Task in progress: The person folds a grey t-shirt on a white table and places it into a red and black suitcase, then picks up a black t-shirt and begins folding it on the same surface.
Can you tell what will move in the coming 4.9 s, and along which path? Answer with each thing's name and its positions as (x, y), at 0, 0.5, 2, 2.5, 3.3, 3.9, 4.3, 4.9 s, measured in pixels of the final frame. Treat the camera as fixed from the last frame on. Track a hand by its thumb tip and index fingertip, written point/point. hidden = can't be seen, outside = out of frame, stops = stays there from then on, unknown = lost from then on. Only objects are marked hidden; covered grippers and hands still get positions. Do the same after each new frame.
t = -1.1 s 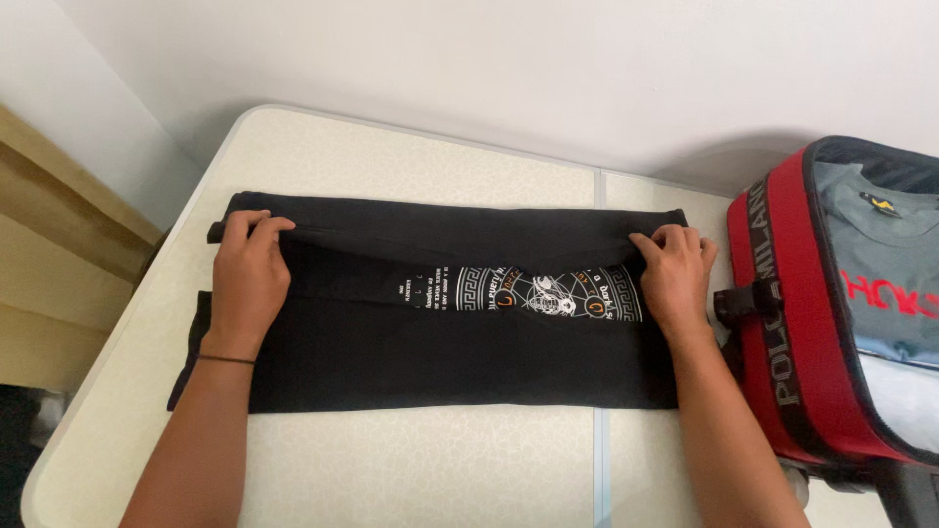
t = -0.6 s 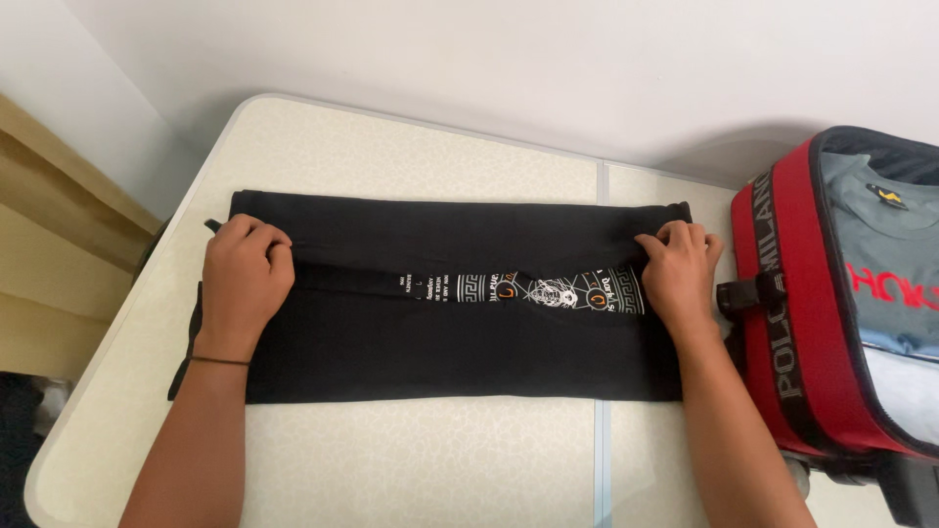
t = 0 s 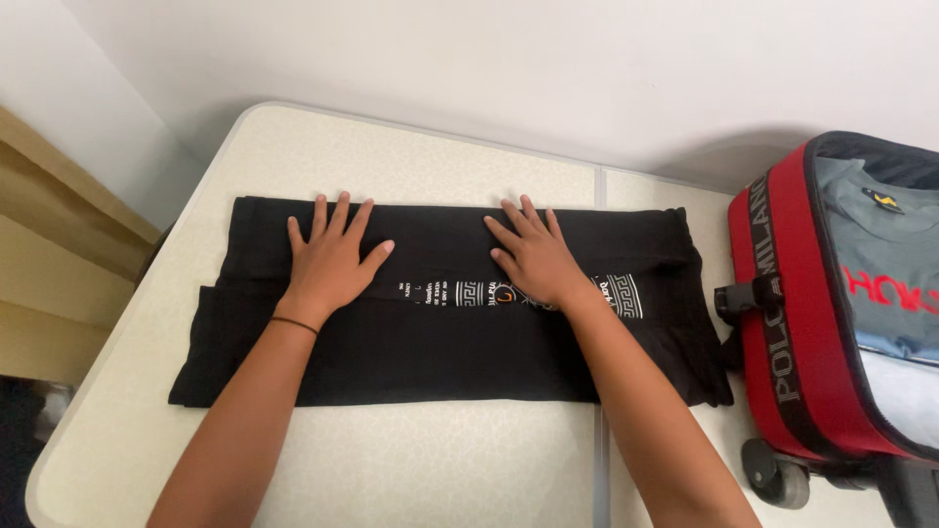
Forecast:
black printed t-shirt: (456, 302) (453, 300) (457, 305) (461, 301) (460, 298) (462, 298) (464, 297) (475, 285)
left hand: (388, 243)/(365, 201) (367, 240)/(323, 201) (367, 244)/(323, 204) (369, 241)/(326, 199) (371, 240)/(328, 199) (382, 241)/(350, 201) (423, 267)/(407, 223) (440, 303)/(428, 239)
right hand: (493, 249)/(488, 217) (564, 242)/(588, 203) (599, 236)/(639, 205) (602, 240)/(636, 207) (604, 243)/(630, 208) (559, 257)/(576, 221) (541, 262)/(556, 222) (546, 233)/(566, 197)

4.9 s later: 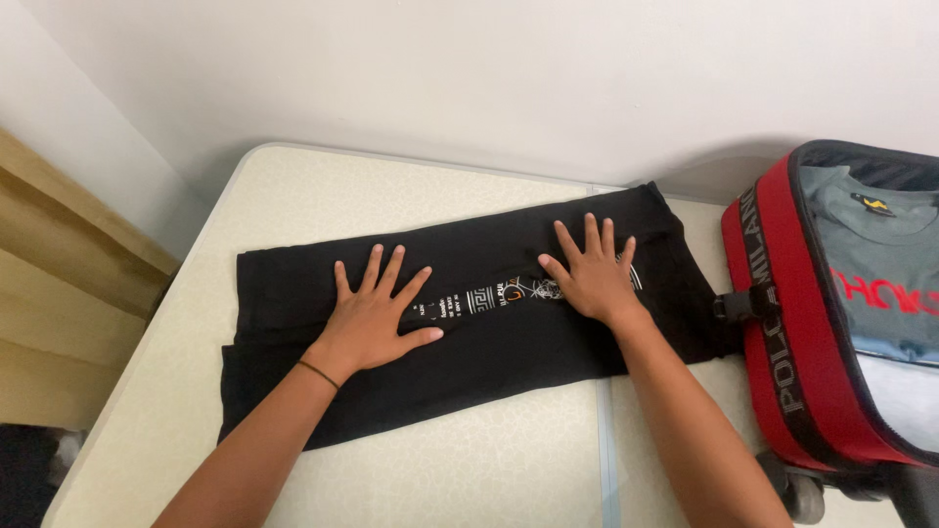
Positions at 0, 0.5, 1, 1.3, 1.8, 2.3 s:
left hand: (440, 334)/(427, 271) (440, 343)/(419, 280) (441, 348)/(431, 283) (411, 347)/(403, 284) (384, 336)/(375, 272) (373, 306)/(366, 268)
right hand: (543, 260)/(561, 223) (536, 253)/(556, 217) (541, 253)/(558, 217) (545, 255)/(561, 220) (544, 255)/(561, 220) (532, 259)/(539, 225)

